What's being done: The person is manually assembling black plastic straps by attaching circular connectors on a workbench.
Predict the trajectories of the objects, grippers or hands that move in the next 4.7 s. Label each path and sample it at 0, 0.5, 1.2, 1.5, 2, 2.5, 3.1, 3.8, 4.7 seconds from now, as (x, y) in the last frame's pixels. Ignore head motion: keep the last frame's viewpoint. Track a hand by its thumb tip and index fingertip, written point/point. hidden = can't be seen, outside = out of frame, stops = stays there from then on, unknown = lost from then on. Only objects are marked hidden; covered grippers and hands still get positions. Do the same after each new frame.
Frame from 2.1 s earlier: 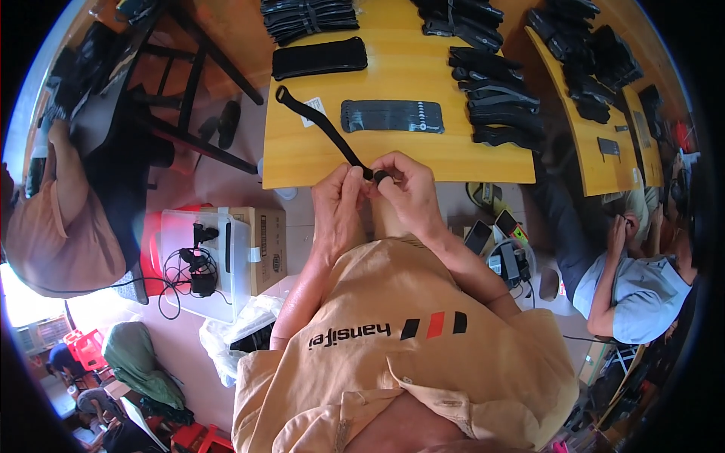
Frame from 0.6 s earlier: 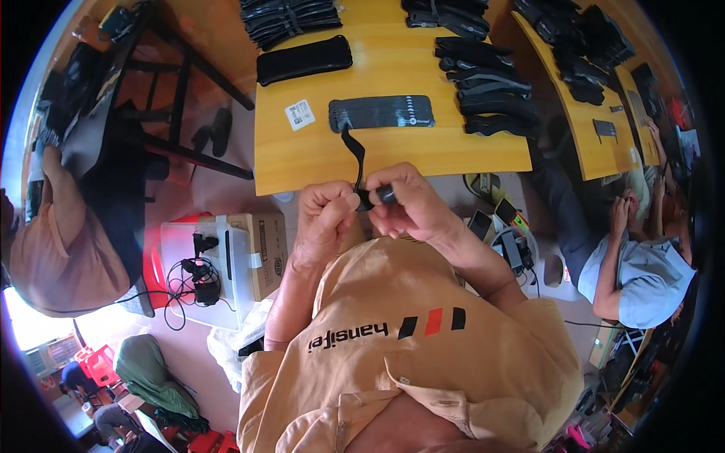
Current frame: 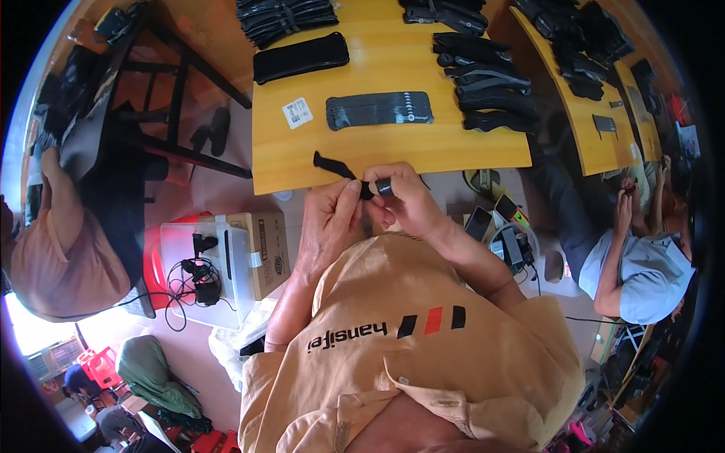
black cable strap with white logo: (342, 170) (312, 174) (257, 110) (293, 141) (285, 142) stops
black cable strap with white logo: (346, 172) (407, 144) (455, 175) (449, 170) (419, 192) (401, 194) (381, 133) stops
left hand: (355, 181)/(353, 214) (258, 188)/(252, 220) (248, 165)/(267, 170) (282, 179)/(303, 187) (293, 196)/(319, 213) (388, 205)/(393, 202) (330, 135)/(331, 134) (330, 130)/(327, 129) unknown
right hand: (376, 180)/(380, 204) (470, 137)/(453, 142) (501, 150)/(503, 170) (473, 170)/(468, 181) (484, 184)/(463, 170) (453, 177)/(433, 164) (439, 135)/(429, 126) (438, 131)/(438, 121) (436, 127)/(438, 119)

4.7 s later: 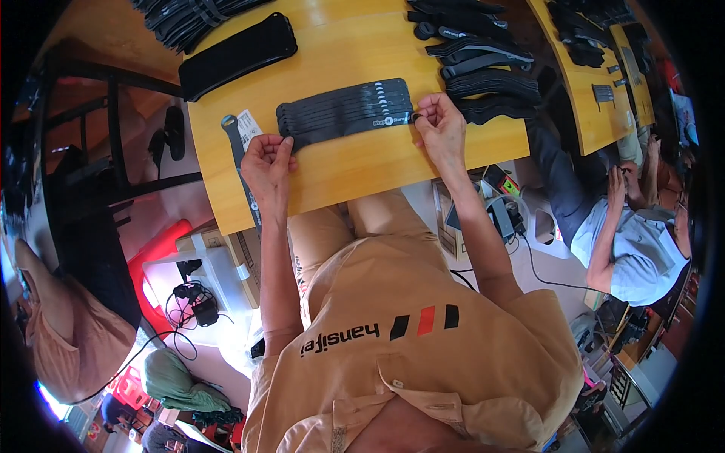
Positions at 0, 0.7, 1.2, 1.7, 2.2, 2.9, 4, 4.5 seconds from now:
black cable strap with white logo: (238, 156) (238, 156) (238, 156) (243, 161) (270, 174) (350, 151) (350, 133) (349, 134)
right hand: (418, 117)/(420, 107) (416, 117)/(420, 109) (416, 112)/(415, 107) (423, 129)/(419, 118) (342, 212)/(325, 201) (425, 149)/(410, 141) (420, 123)/(413, 113) (418, 122)/(413, 114)

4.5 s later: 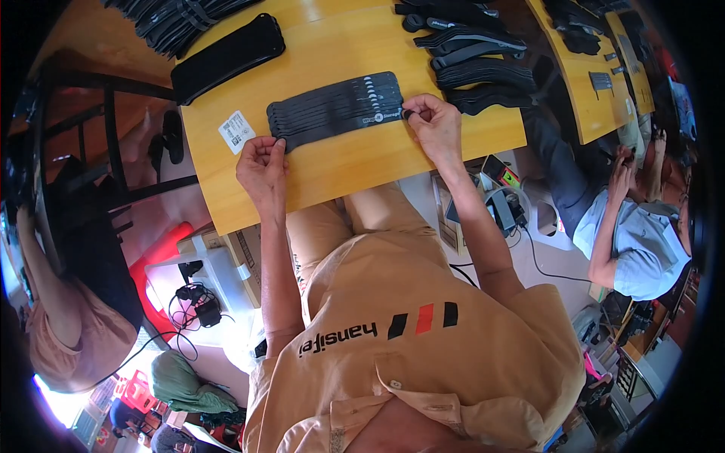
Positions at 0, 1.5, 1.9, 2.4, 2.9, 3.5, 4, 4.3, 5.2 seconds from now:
flat sheet of overlapping black straps: (334, 108) (334, 108) (338, 108) (343, 106) (395, 151) (318, 185) (224, 88) (216, 51) (219, 54)
left hand: (281, 140)/(276, 142) (343, 115)/(311, 83) (263, 106)/(258, 117) (276, 93)/(268, 112) (353, 146)/(340, 170) (226, 189)/(237, 212) (168, 101)/(175, 116) (173, 63)/(170, 74) (171, 64)/(164, 74)
right hand: (411, 114)/(406, 106) (374, 111)/(372, 74) (418, 96)/(414, 69) (416, 98)/(409, 76) (436, 89)/(421, 76) (388, 97)/(368, 106) (301, 24)/(301, 26) (277, 5)/(280, 1) (287, 9)/(287, 7)

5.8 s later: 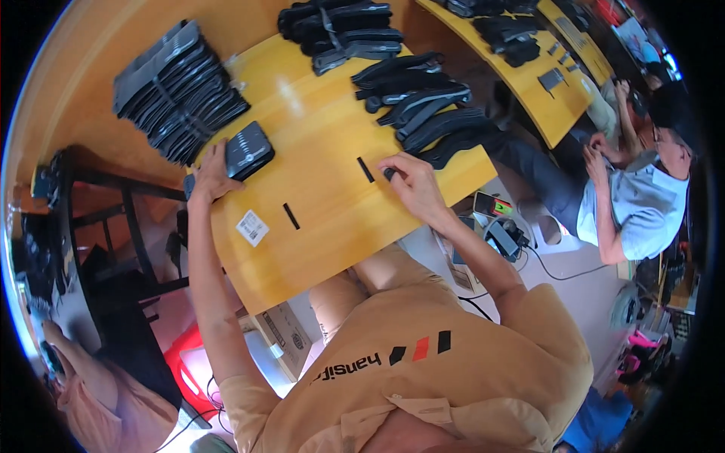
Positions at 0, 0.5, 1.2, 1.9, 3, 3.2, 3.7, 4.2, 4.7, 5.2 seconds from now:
wavy bunch of black straps: (451, 145) (451, 145) (453, 150) (459, 166) (472, 192) (478, 193) (492, 199) (503, 211) (462, 182) (464, 169)
bunch of black and grey straps: (443, 126) (443, 126) (443, 126) (443, 126) (443, 126) (438, 129) (435, 136) (441, 136) (437, 140) (434, 146)
left hand: (242, 185)/(228, 136) (274, 156)/(248, 109) (441, 151)/(442, 141) (459, 156)/(444, 163) (467, 176)/(461, 173) (448, 147)/(443, 128) (431, 134)/(435, 120) (432, 132)/(434, 122) (456, 147)/(428, 126) (447, 194)/(437, 137)
right hand: (400, 173)/(385, 164) (480, 160)/(475, 147) (471, 163)/(467, 147) (483, 168)/(478, 151) (477, 154)/(473, 150) (479, 157)/(472, 154) (487, 170)/(478, 172) (495, 187)/(488, 187) (472, 167)/(463, 158) (474, 181)/(462, 176)

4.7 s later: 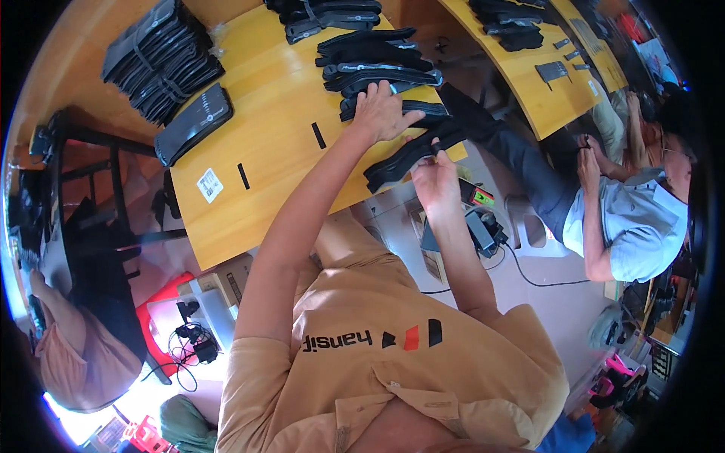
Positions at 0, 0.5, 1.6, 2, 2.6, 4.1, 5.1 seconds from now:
wavy bunch of black straps: (412, 155) (415, 140) (407, 144) stops
left hand: (420, 121)/(396, 99) (409, 171)/(403, 110) (413, 156)/(384, 97) (414, 156)/(386, 98) (416, 156)/(383, 92) (417, 133)/(377, 88) (416, 139)/(382, 98)
right hand: (438, 144)/(429, 134) (437, 159)/(425, 152) (420, 109)/(402, 89) (399, 76)/(396, 57) (409, 92)/(388, 71) (396, 93)/(398, 70) (402, 108)/(401, 81)

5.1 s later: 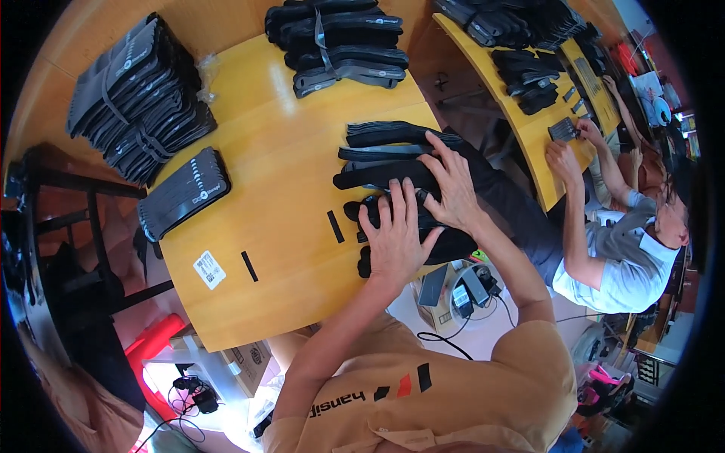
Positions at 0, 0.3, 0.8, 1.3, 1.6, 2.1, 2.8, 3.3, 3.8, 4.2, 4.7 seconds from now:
wavy bunch of black straps: (437, 251) (437, 251) (437, 251) (437, 251) (437, 251) (430, 249) (409, 243) (406, 252) (444, 236) (442, 243) (433, 250)
left hand: (436, 227)/(406, 183) (436, 227)/(406, 183) (435, 228)/(405, 186) (438, 261)/(417, 189) (414, 246)/(419, 203) (412, 251)/(418, 238) (375, 259)/(355, 249) (379, 246)/(366, 238) (389, 245)/(380, 239) (390, 238)/(383, 241) (380, 242)/(374, 245)
right hand: (425, 192)/(425, 160) (425, 194)/(423, 159) (423, 195)/(421, 162) (418, 180)/(418, 147) (436, 171)/(441, 139) (445, 229)/(439, 219) (440, 220)/(433, 210) (429, 234)/(426, 221) (377, 240)/(379, 227) (376, 232)/(382, 224) (362, 238)/(372, 231)

